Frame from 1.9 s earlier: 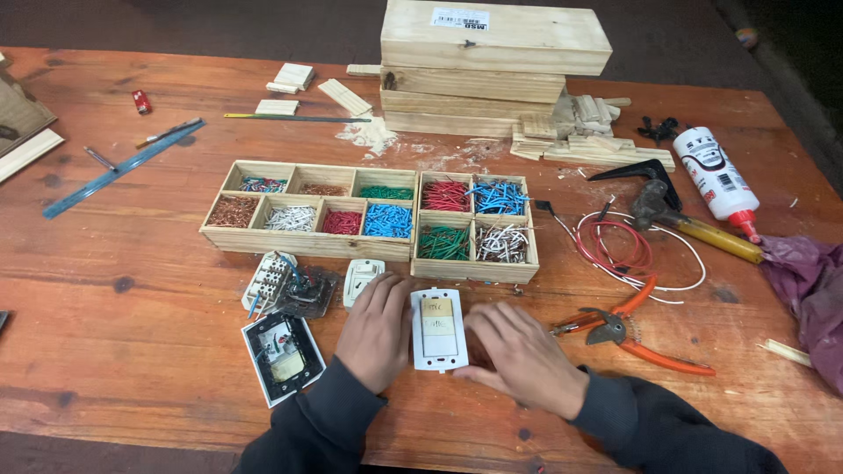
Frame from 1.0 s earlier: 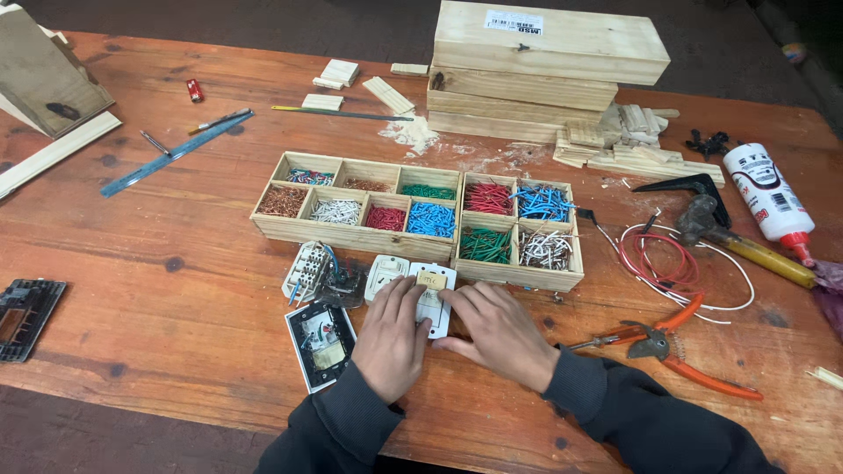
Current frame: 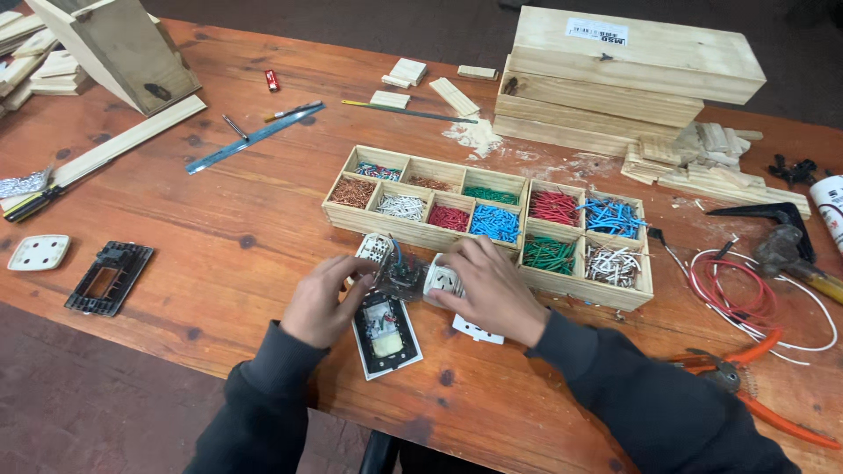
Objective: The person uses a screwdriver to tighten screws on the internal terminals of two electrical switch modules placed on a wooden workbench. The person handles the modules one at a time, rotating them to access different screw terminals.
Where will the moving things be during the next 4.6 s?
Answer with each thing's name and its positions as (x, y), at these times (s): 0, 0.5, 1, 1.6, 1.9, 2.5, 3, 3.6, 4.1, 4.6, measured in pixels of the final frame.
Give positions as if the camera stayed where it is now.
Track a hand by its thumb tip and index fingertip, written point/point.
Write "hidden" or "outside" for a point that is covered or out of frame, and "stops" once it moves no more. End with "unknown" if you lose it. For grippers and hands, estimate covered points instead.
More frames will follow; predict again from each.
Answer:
dark translucent switch module: (403, 276) (399, 273) (455, 280) (572, 336) (566, 337) (549, 337) stops
orange-handled screwdriver: (682, 361) (682, 361) (682, 361) (682, 361) (682, 361) (652, 347) (643, 347) (632, 348) stops
left hand: (371, 278)/(377, 266) (375, 272)/(382, 263) (420, 286)/(432, 269) (576, 357)/(561, 303) (584, 358)/(585, 324) (577, 359)/(567, 329) (577, 360)/(565, 331) stops
right hand: (435, 295)/(439, 266) (411, 295)/(421, 269) (469, 297)/(474, 265) (589, 362)/(595, 327) (592, 359)/(604, 320) (665, 357)/(661, 347) (674, 351)/(641, 341) (657, 351)/(635, 346) (646, 356)/(634, 340) (641, 353)/(630, 335)

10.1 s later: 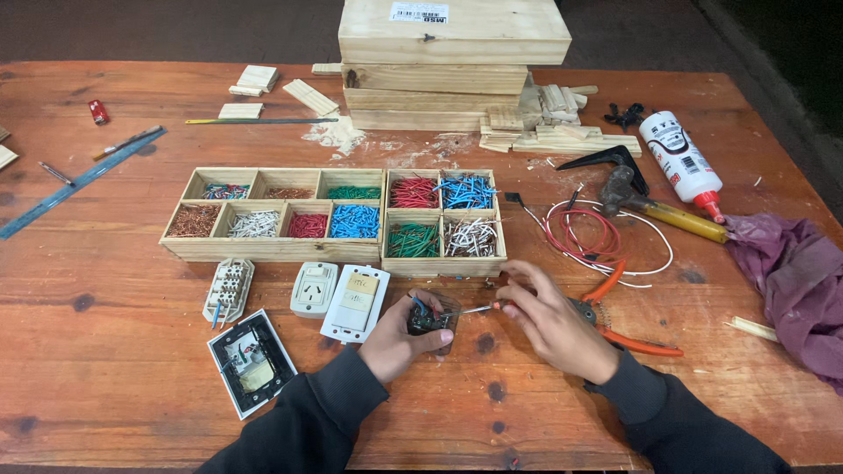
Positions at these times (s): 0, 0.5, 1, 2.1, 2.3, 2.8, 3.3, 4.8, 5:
orange-handled screwdriver: (497, 305) (501, 305) (499, 306) (494, 312) (497, 313) (504, 323) (502, 321) (501, 314) (506, 313)
left hand: (451, 335)/(442, 315) (451, 336)/(442, 315) (451, 336)/(444, 315) (447, 340)/(440, 317) (448, 344)/(442, 320) (438, 335)/(444, 317) (435, 336)/(443, 318) (433, 332)/(438, 314) (430, 328)/(434, 309)
right hand: (506, 310)/(494, 298) (509, 310)/(499, 297) (508, 310)/(498, 301) (506, 314)/(495, 304) (509, 318)/(499, 304) (516, 318)/(511, 318) (506, 324)/(502, 322) (509, 320)/(501, 305) (516, 318)/(507, 309)

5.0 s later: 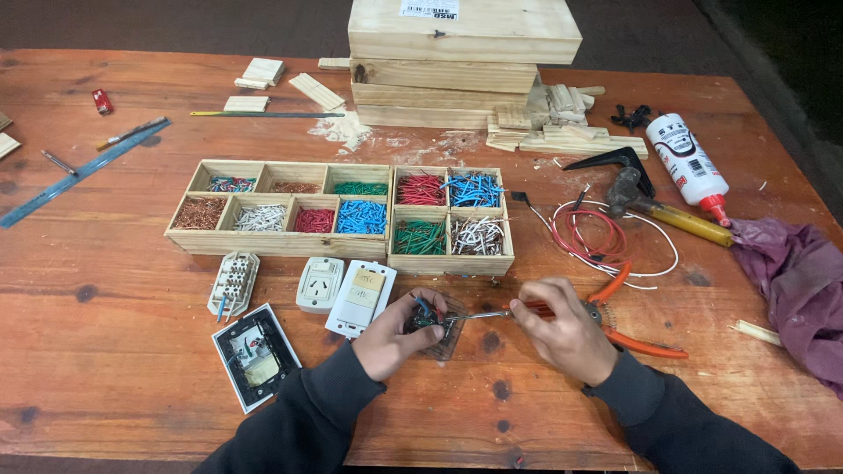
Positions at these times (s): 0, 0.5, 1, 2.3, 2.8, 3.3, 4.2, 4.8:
dark translucent switch module: (433, 324) (434, 323) (433, 322) (440, 319) (442, 324) (443, 320) (437, 318) (455, 314)
orange-handled screwdriver: (511, 312) (505, 311) (504, 309) (507, 311) (502, 309) (495, 305) stops
short red wire piece: hidden hidden hidden (451, 310) (456, 313) (456, 277) (430, 198) hidden
left hand: (434, 326)/(439, 307) (436, 323)/(440, 307) (434, 321)/(441, 306) (450, 328)/(447, 304) (458, 335)/(453, 309) (459, 331)/(449, 312) (454, 326)/(443, 310) (451, 322)/(454, 300)
right hand: (521, 317)/(513, 308) (510, 313)/(504, 303) (522, 308)/(504, 297) (505, 321)/(507, 303) (461, 317)/(456, 310) (474, 290)/(472, 284) (431, 202)/(439, 199) (492, 330)/(492, 302)

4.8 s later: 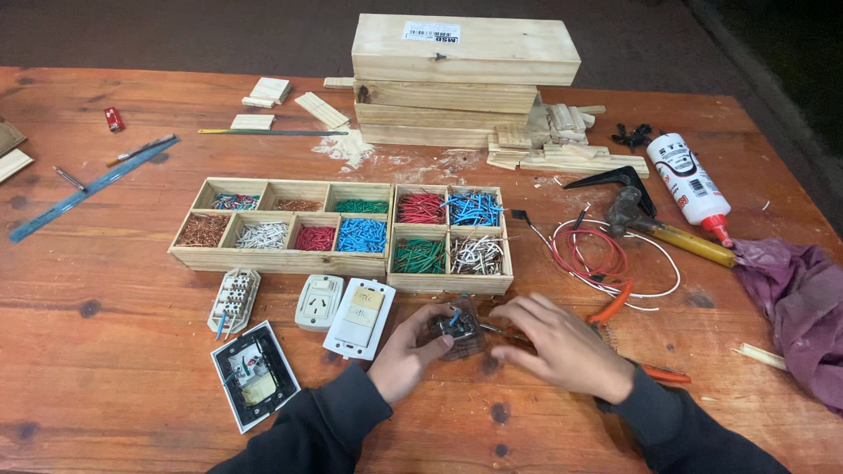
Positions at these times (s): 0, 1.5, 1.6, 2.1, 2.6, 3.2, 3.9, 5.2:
dark translucent switch module: (456, 330) (477, 341) (477, 341) (488, 341) (503, 335) stops
orange-handled screwdriver: (501, 330) (486, 384) (476, 380) (424, 362) (442, 332) (440, 330) (445, 329) (443, 321)
left hand: (452, 338)/(456, 316) (475, 401)/(470, 373) (459, 394)/(467, 373) (410, 372)/(411, 359) (423, 341)/(424, 327) (424, 338)/(425, 322) (426, 335)/(425, 323) (423, 328)/(418, 318)
right hand: (493, 348)/(493, 319) (483, 402)/(481, 382) (491, 390)/(486, 368) (493, 380)/(490, 312) (521, 367)/(494, 300) (517, 369)/(488, 301) (503, 350)/(490, 323) (494, 344)/(483, 316)

